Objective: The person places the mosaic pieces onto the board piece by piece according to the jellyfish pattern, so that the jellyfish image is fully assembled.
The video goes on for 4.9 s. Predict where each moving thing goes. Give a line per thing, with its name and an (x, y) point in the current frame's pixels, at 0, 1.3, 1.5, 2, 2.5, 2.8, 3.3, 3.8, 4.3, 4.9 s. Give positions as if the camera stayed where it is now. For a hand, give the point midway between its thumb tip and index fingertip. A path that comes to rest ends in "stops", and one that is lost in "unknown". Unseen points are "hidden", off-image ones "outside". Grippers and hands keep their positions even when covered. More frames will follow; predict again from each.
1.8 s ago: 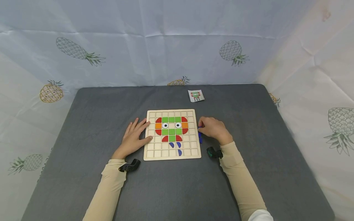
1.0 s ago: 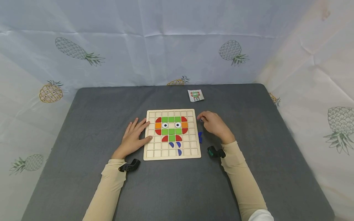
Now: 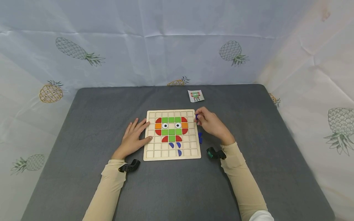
blue semicircle mosaic piece: (197, 117) (172, 145) (172, 149) (172, 153) stops
right hand: (197, 116) (170, 145) (170, 149) (170, 153) (170, 153) (172, 149) (183, 135) (193, 127) (202, 131) (201, 137)

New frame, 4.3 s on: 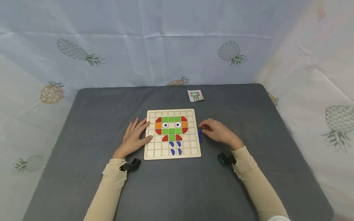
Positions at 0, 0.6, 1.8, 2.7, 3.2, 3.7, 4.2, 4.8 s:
blue semicircle mosaic piece: (200, 133) (200, 134) (198, 127) (181, 128) (173, 130) (167, 135) (165, 142) (166, 146)
right hand: (202, 130) (201, 136) (197, 130) (179, 127) (172, 129) (165, 134) (162, 141) (163, 144)

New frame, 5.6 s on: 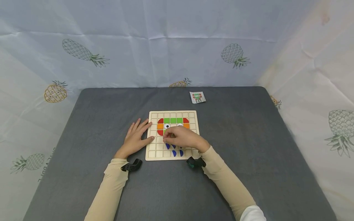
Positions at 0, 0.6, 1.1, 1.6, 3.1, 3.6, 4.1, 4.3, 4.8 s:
blue semicircle mosaic piece: (202, 142) (202, 142) (202, 142) (202, 142) (205, 140) (206, 139) (205, 138) (203, 137) (198, 135)
right hand: (163, 142) (174, 136) (191, 137) (201, 138) (205, 143) (205, 142) (205, 140) (203, 138) (198, 135)

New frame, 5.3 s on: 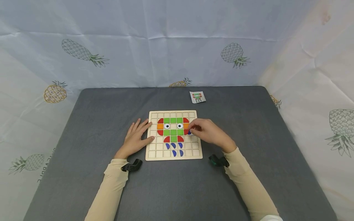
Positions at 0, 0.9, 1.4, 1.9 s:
blue semicircle mosaic piece: (189, 133) (174, 135) (169, 142) hidden
right hand: (189, 132) (172, 133) (166, 141) unknown

